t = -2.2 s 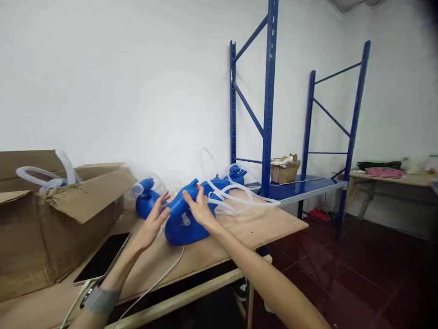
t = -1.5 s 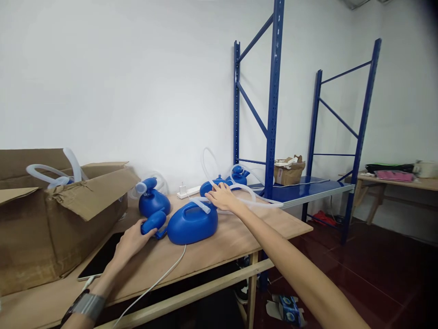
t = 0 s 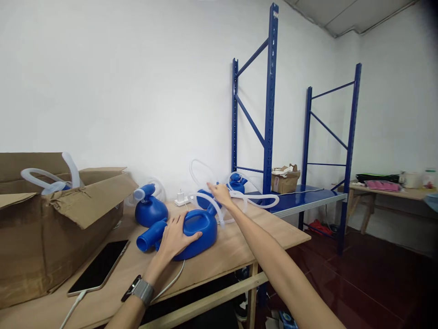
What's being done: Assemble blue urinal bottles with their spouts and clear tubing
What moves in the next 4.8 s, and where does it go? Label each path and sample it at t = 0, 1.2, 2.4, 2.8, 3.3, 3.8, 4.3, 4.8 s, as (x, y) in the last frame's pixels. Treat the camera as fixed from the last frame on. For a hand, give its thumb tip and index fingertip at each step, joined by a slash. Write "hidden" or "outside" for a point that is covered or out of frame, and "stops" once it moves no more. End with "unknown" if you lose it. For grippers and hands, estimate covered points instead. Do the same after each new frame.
blue urinal bottle: (192, 234) (194, 234) (229, 249) (226, 237) (219, 229) (216, 227) (220, 223) (220, 224)
long clear tubing: (236, 195) (228, 206) stops
white plastic ring: hidden hidden hidden hidden hidden hidden (176, 249) (158, 245)
left hand: (198, 231)/(188, 211) (198, 230)/(186, 211) (239, 252)/(227, 222) (201, 213)/(201, 213) (202, 221)/(194, 224) (192, 221)/(179, 222) (182, 251)/(176, 253) (182, 257)/(187, 257)
right hand: (209, 180)/(214, 194) (214, 199)/(218, 207) unknown

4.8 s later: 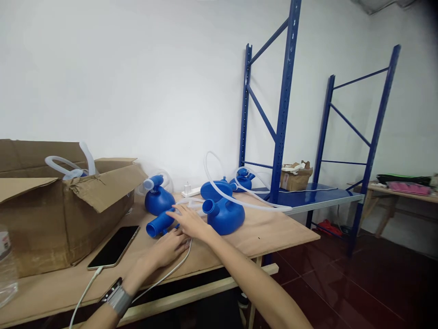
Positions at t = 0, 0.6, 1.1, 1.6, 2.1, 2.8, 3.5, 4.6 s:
blue spout with handle: (160, 224) (161, 224) (166, 223) (169, 222) (149, 211) (152, 222) stops
white plastic ring: (166, 231) (144, 225) (155, 218) (159, 216) (135, 214) (147, 230) stops
white plastic ring: hidden hidden hidden hidden (169, 223) (185, 218) (208, 206) hidden
left hand: (187, 244)/(192, 244) (150, 223)/(148, 218) (158, 220)/(159, 209) (165, 221)/(165, 206) (146, 210)/(135, 210) (183, 230)/(189, 214) (212, 210)/(210, 203) unknown
right hand: (180, 224)/(166, 213) (158, 244)/(162, 213) (160, 231)/(164, 211) (166, 218)/(165, 212) (171, 231)/(169, 223) (183, 230)/(181, 231) (210, 224)/(213, 204) (205, 219)/(210, 207)

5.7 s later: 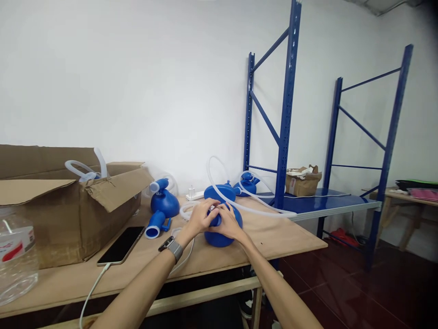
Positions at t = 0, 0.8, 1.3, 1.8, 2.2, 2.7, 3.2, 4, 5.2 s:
blue spout with handle: (157, 224) (157, 224) (157, 224) (158, 223) (160, 207) (178, 223) (186, 254) (179, 236) (181, 236)
white plastic ring: (153, 232) (153, 232) (153, 232) (151, 221) (150, 211) (167, 220) hidden hidden hidden
white plastic ring: (213, 213) (205, 209) stops
translucent plastic cap: hidden (182, 224) hidden hidden hidden (165, 219) hidden hidden hidden
left hand: (217, 206)/(222, 204) (181, 230)/(184, 216) (142, 222)/(147, 213) (156, 227)/(150, 223) (158, 211)/(153, 202) (173, 223)/(178, 203) (181, 239)/(192, 224) (183, 215)/(178, 224) (182, 224)/(183, 230)
right hand: (206, 226)/(208, 211) (207, 220)/(211, 210) (206, 215)/(208, 205) (204, 207)/(206, 208) (200, 215)/(206, 193) (176, 243)/(176, 205) (187, 247)/(175, 241) (178, 233)/(180, 220) (182, 239)/(187, 228)

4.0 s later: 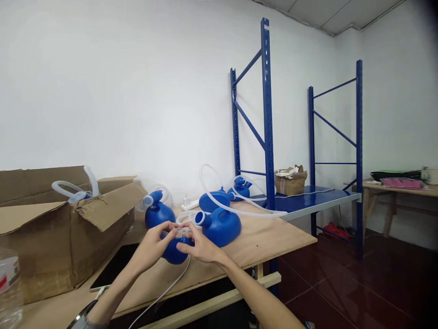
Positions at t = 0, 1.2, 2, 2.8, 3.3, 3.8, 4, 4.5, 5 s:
blue spout with handle: (176, 248) (179, 247) (180, 249) (181, 256) (173, 241) (161, 240) (164, 238) (163, 231) (160, 232)
left hand: (179, 226)/(175, 236) (179, 235)/(180, 242) (182, 235)/(182, 239) (181, 240)/(185, 240) (169, 241)/(164, 223) (160, 236)/(153, 235) (162, 237)/(156, 235) (159, 231)/(153, 231) (157, 232)/(149, 231)
right hand: (175, 245)/(176, 231) (179, 250)/(184, 239) (182, 246)/(185, 232) (185, 248)/(184, 243) (185, 225)/(185, 214) (213, 219)/(212, 208) (199, 230)/(193, 224) (187, 231)/(186, 222) (189, 227)/(187, 224)

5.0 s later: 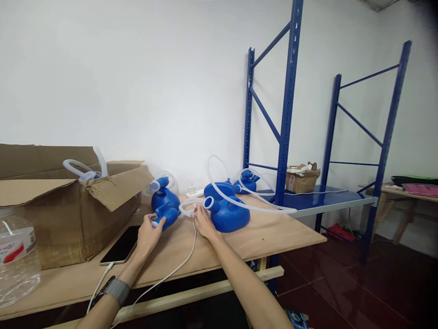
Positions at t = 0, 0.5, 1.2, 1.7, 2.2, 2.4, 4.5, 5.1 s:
blue urinal bottle: (229, 214) (229, 214) (229, 214) (227, 215) (227, 215) (230, 217) (233, 222) (234, 222)
coiled clear tubing: (191, 208) (189, 209) (192, 210) (196, 209) (196, 209) (196, 210) hidden (191, 193)
left hand: (163, 217)/(156, 215) (161, 216)/(151, 214) (160, 221)/(151, 215) (177, 220)/(179, 212) (190, 209)/(193, 203) (201, 215)/(200, 211) unknown
right hand: (194, 215)/(193, 212) (197, 209)/(190, 204) (190, 225)/(185, 212) (216, 210)/(219, 196) (220, 217)/(224, 198) (223, 219)/(225, 200) (220, 214)/(228, 199) (220, 209)/(228, 201)

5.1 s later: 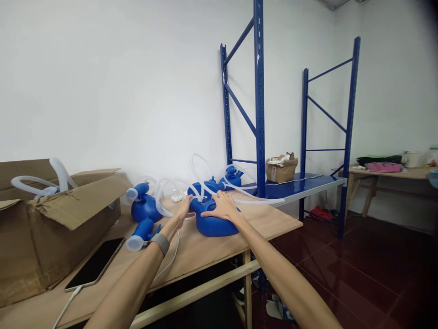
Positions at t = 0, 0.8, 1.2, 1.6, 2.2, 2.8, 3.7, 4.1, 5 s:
coiled clear tubing: (170, 196) (170, 196) (171, 195) (171, 192) (172, 191) (174, 194) (174, 194) (174, 194) (176, 184)
left hand: (191, 194)/(194, 198) (198, 197)/(195, 200) (196, 200)/(195, 200) (193, 198)/(193, 201) (182, 211)/(186, 199) (180, 221)/(178, 214) (198, 193)/(199, 189) (199, 190)/(201, 193) (201, 188)/(199, 189)
right hand: (201, 209)/(211, 199) (197, 200)/(208, 206) (197, 203)/(209, 205) (197, 204)/(209, 206) unknown

